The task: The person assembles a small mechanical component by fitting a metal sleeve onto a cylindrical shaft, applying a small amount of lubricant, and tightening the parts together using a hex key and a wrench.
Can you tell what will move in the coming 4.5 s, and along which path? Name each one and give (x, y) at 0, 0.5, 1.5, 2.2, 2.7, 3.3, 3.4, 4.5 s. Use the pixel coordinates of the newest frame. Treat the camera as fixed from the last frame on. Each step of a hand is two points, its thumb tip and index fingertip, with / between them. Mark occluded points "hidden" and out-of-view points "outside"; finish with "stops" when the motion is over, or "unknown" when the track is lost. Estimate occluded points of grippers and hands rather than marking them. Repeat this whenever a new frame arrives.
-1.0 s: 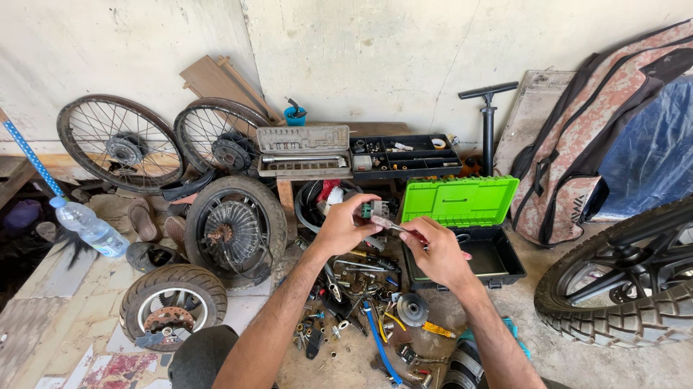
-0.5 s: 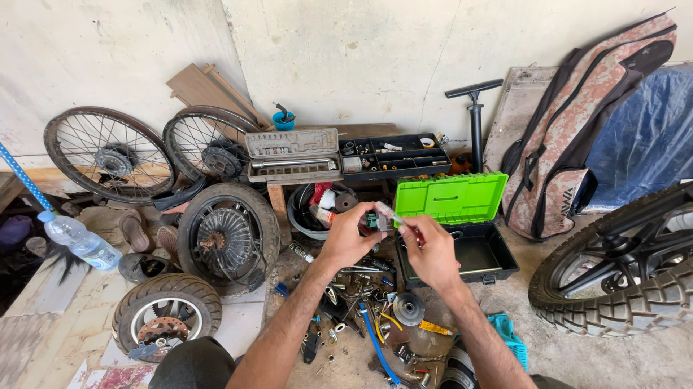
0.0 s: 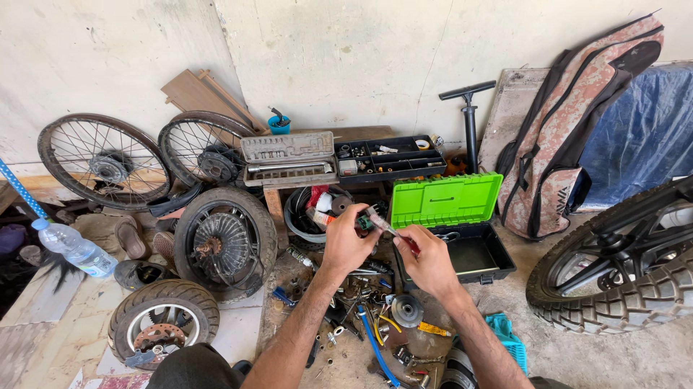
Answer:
small grey metal part with green connector: (368, 219) (364, 225) (362, 226) (363, 220) (371, 221) (377, 227) (381, 230) (362, 220)
red and white toothbrush: (404, 240) (406, 235) (395, 243) (400, 238) (404, 236) (410, 239) (413, 237) (408, 226)
left hand: (381, 230)/(367, 207) (380, 230)/(358, 215) (355, 228)/(357, 210) (352, 220)/(357, 204) (352, 215)/(364, 216) (362, 221)/(369, 228) (364, 225)/(371, 230) (340, 220)/(361, 216)
right hand: (397, 240)/(399, 235) (399, 238)/(400, 232) (386, 242)/(389, 236) (394, 238)/(397, 230) (396, 237)/(400, 231) (402, 235)/(403, 229) (404, 233)/(405, 227) (399, 227)/(403, 224)

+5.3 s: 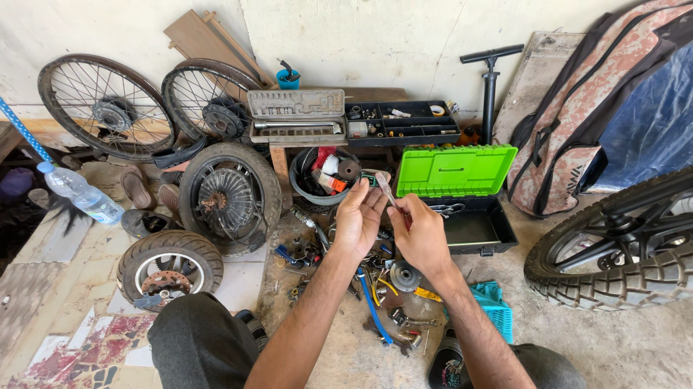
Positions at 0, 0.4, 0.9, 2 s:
small grey metal part with green connector: (375, 178) (370, 181) (376, 198) (377, 207)
red and white toothbrush: (402, 212) (406, 219) (430, 193) (414, 206)
left hand: (361, 181)/(369, 180) (367, 185)/(365, 181) (354, 179)/(381, 186) (359, 181)/(386, 195)
right hand: (390, 210)/(398, 209) (397, 215)/(402, 216) (421, 201)/(414, 189) (405, 207)/(401, 197)

